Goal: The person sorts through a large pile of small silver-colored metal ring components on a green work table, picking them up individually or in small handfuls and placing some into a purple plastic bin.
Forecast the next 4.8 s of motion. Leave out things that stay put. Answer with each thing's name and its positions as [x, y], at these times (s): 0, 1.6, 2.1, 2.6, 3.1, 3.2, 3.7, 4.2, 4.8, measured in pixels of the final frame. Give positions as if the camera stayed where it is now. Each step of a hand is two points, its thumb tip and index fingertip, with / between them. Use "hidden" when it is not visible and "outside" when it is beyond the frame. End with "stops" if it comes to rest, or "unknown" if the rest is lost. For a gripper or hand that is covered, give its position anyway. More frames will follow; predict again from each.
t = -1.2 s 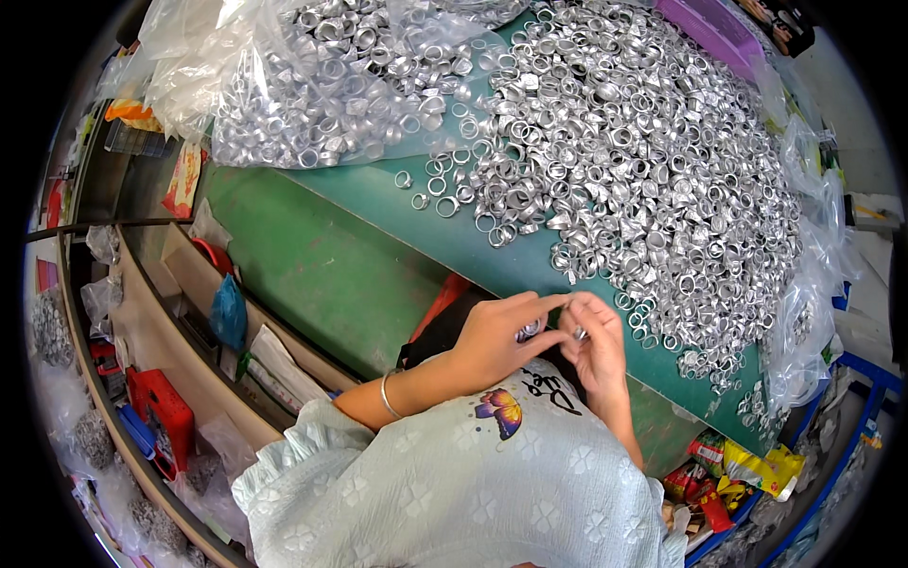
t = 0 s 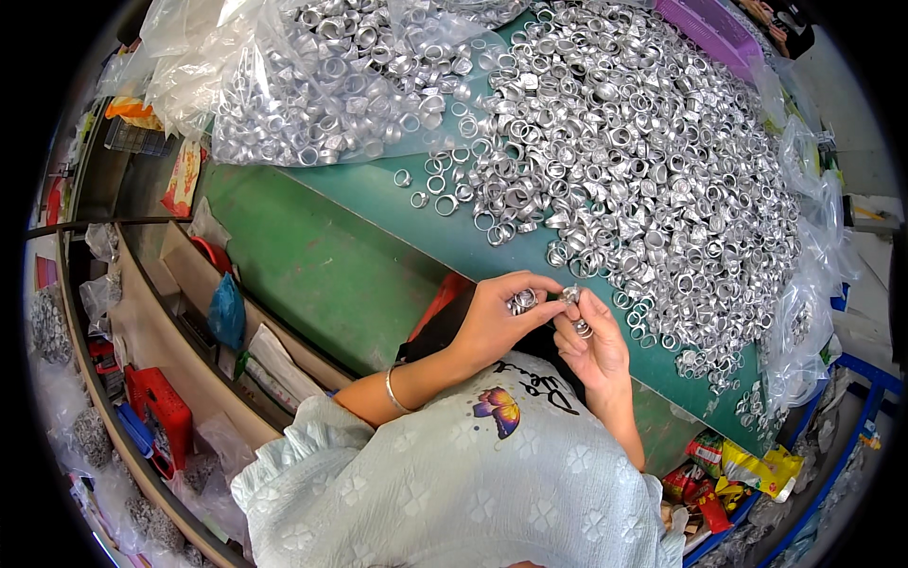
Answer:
handful of silver rings: [521, 302] [601, 355] [608, 356] [572, 331] [536, 307] [537, 305] [545, 309] [571, 311] [564, 331]
small bunch of silver rings: [582, 328] hidden hidden hidden hidden hidden hidden [619, 349] [607, 338]
silver ring: [570, 295] [723, 390] [741, 359] hidden hidden hidden hidden hidden hidden
silver ring: hidden hidden hidden hidden [614, 279] [614, 279] [614, 271] [605, 306] hidden
left hand: [555, 307]/[557, 292] [622, 363]/[625, 356] [630, 364]/[630, 357] [584, 327]/[591, 327] [566, 308]/[572, 305] [568, 306]/[575, 302] [574, 311]/[582, 305] [602, 325]/[613, 292] [589, 342]/[597, 310]
right hand: [589, 293]/[576, 303] [721, 396]/[719, 391] [743, 366]/[741, 367] [704, 340]/[694, 341] [615, 279]/[620, 277] [617, 282]/[622, 277] [615, 278]/[620, 277] [619, 307]/[607, 310] [607, 309]/[598, 307]

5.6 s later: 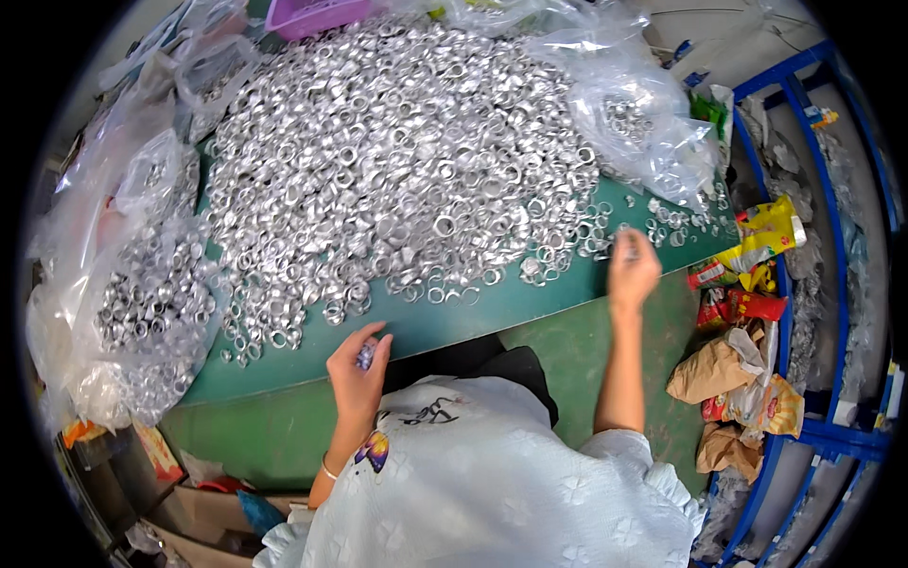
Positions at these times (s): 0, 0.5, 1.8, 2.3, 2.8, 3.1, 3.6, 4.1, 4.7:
handful of silver rings: [366, 354] hidden [434, 349] [445, 334] [435, 359] [428, 361] [428, 336] [425, 335] [438, 339]
small bunch of silver rings: [508, 299] [552, 280] [517, 312] [507, 336] [525, 320] [499, 301] [497, 302] [496, 304] [505, 313]
silver ring: hidden hidden [493, 277] [478, 316] hidden hidden hidden hidden hidden
silver ring: hidden hidden hidden [495, 281] [495, 281] [485, 281] [470, 282] [469, 287] [472, 323]
left hand: [386, 340]/[378, 329] [450, 322]/[445, 300] [434, 318]/[457, 330] [466, 330]/[474, 318] [447, 333]/[462, 334] [435, 332]/[446, 341] [446, 320]/[455, 315] [446, 324]/[454, 309] [471, 336]/[469, 308]
right hand: [623, 237]/[622, 234] [529, 264]/[534, 251] [491, 297]/[497, 288] [478, 320]/[483, 313] [497, 304]/[498, 303] [477, 285]/[487, 277] [477, 285]/[481, 281] [473, 288]/[482, 288] [474, 318]/[467, 329]

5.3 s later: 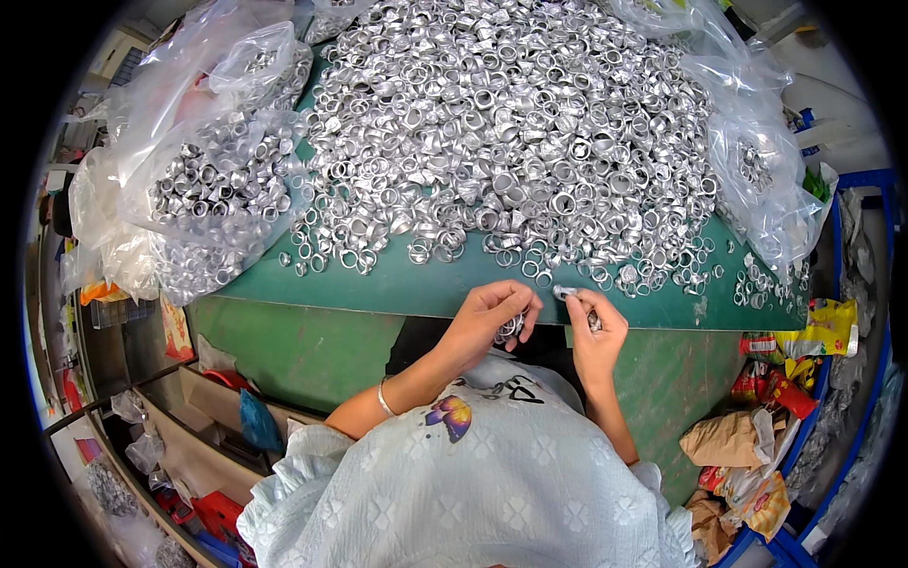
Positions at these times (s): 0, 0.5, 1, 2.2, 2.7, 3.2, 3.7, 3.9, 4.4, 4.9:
handful of silver rings: [509, 327] [518, 310] [509, 301] [498, 312] [501, 308] [491, 317] [484, 316] [479, 312] [467, 307] [470, 308]
small bunch of silver rings: [593, 322] [569, 344] [582, 288] [590, 303] [577, 318] [572, 308] [568, 300] [562, 293] [549, 275] hidden
silver ring: hidden hidden [554, 263] [553, 280] [584, 306] hidden hidden hidden hidden hidden
left hand: [526, 292]/[539, 307] [545, 317]/[543, 312] [536, 312]/[542, 282] [519, 294]/[537, 284] [526, 306]/[538, 306] [515, 300]/[524, 307] [510, 299]/[520, 301] [503, 296]/[513, 298] [487, 284]/[498, 291] [494, 287]/[506, 287]
right hand: [570, 300]/[574, 295] [547, 324]/[548, 318] [562, 262]/[565, 272] [558, 289]/[555, 287] [595, 306]/[586, 305] [531, 276]/[542, 267] [544, 287]/[554, 279] [513, 273]/[525, 262] [526, 264]/[540, 259] [532, 243]/[541, 236]

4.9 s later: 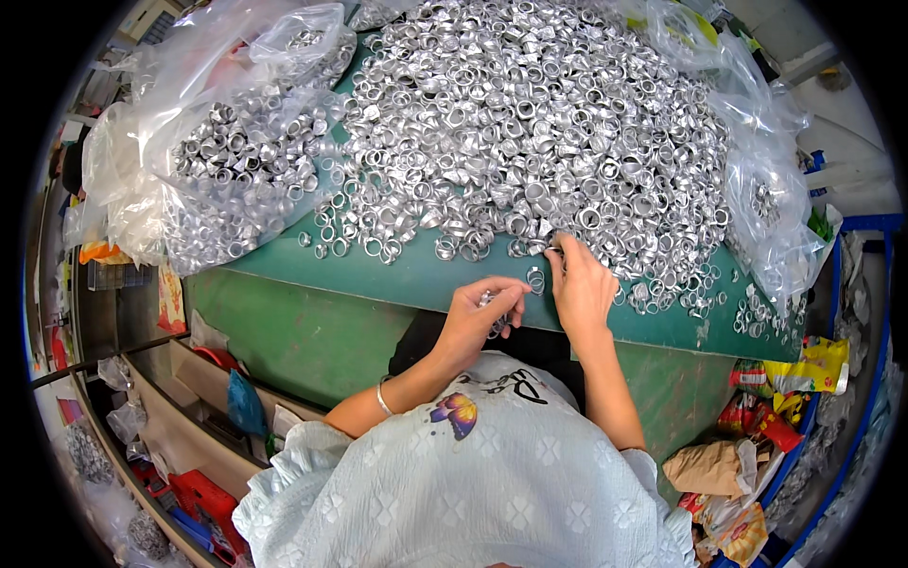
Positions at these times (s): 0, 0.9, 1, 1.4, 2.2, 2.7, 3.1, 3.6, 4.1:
handful of silver rings: [491, 308] [499, 298] [505, 301] [500, 300] [501, 300] [501, 303] [470, 297] [476, 302] [476, 304]
small bunch of silver rings: hidden hidden hidden [577, 280] [569, 319] [557, 328] [586, 302] [564, 308] [564, 307]
silver ring: [553, 241] [545, 294] [548, 299] [533, 293] hidden hidden hidden hidden hidden
left hand: [516, 290]/[527, 292] [533, 302]/[537, 279] [540, 312]/[545, 283] [534, 311]/[535, 288] [527, 304]/[534, 281] [535, 309]/[532, 296] [502, 291]/[501, 300] [507, 299]/[509, 304] [506, 300]/[510, 301]
right hand: [554, 253]/[564, 248] [547, 292]/[545, 291] [543, 298]/[542, 298] [552, 264]/[557, 251] [562, 282]/[554, 283] [549, 293]/[542, 295] [565, 284]/[570, 282] [554, 292]/[560, 290] [547, 288]/[554, 285]

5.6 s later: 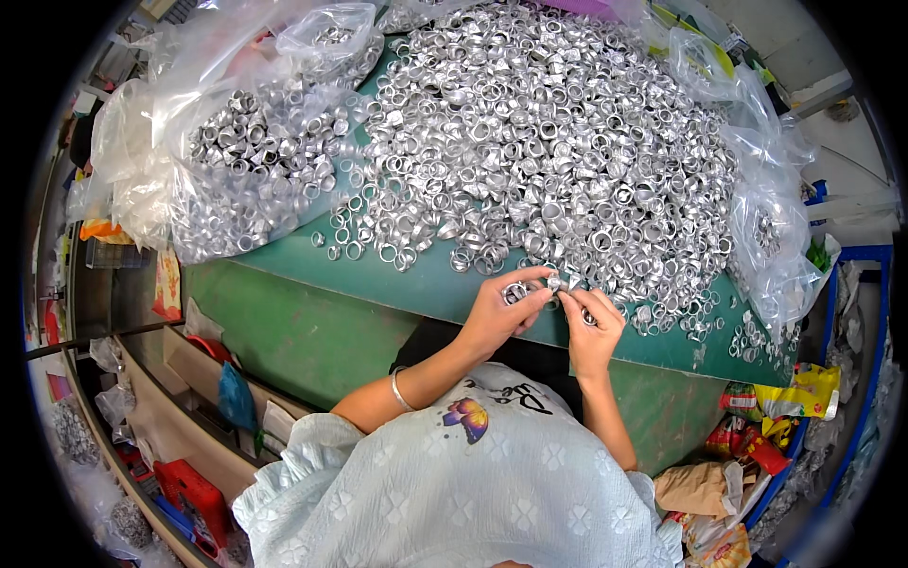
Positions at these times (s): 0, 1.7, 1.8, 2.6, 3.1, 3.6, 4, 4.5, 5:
handful of silver rings: [515, 293] [350, 49] [368, 43] [549, 238] [517, 229] [506, 253] [498, 292] [520, 288] [516, 313]
small bunch of silver rings: [589, 318] [590, 280] [596, 281] hidden hidden hidden hidden [580, 322] [604, 310]
silver ring: hidden hidden hidden [588, 243] [690, 141] hidden hidden hidden hidden
silver ring: hidden hidden hidden hidden hidden hidden [570, 251] [567, 285] hidden
left hand: [546, 297]/[552, 277] [347, 37]/[351, 40] [359, 24]/[362, 25] [587, 254]/[594, 240] [549, 238]/[560, 235] [515, 221]/[532, 244] [506, 246]/[518, 279] [551, 289]/[563, 276] [545, 296]/[557, 302]
right hand: [565, 297]/[571, 292] [569, 263]/[574, 262] [576, 259]/[581, 260] [588, 261]/[592, 254] [686, 148]/[688, 146] [683, 196]/[660, 211] [576, 260]/[583, 247] [582, 283]/[572, 288] [574, 290]/[574, 284]

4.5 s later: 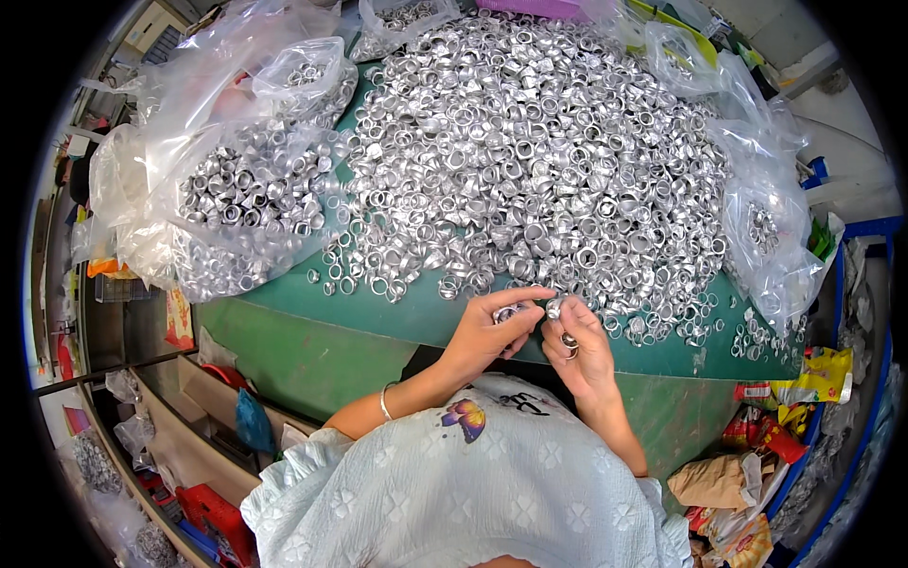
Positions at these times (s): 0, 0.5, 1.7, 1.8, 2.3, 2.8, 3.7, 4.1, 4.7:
handful of silver rings: [506, 314] [504, 339] [522, 312] [524, 313] [527, 321] [518, 322] [501, 312] [511, 307] [519, 306]
small bunch of silver rings: [569, 342] [594, 328] [584, 327] [585, 328] [598, 329] [583, 356] [591, 330] [594, 319] [579, 336]
silver ring: hidden [564, 302] [561, 301] [565, 302] [579, 309] [556, 328] hidden hidden hidden
left hand: [536, 313]/[550, 298] [531, 320]/[544, 325] [549, 315]/[552, 307] [552, 317]/[553, 303] [551, 332]/[556, 309] [545, 340]/[557, 315] [525, 309]/[533, 292] [537, 308]/[546, 289] [543, 310]/[551, 289]
right hand: [569, 304]/[559, 310] [562, 310]/[563, 303] [560, 309]/[563, 307] [561, 311]/[565, 309] [575, 317]/[577, 316] [555, 333]/[563, 330] [570, 288]/[575, 288] [567, 299]/[574, 298] [558, 310]/[565, 311]

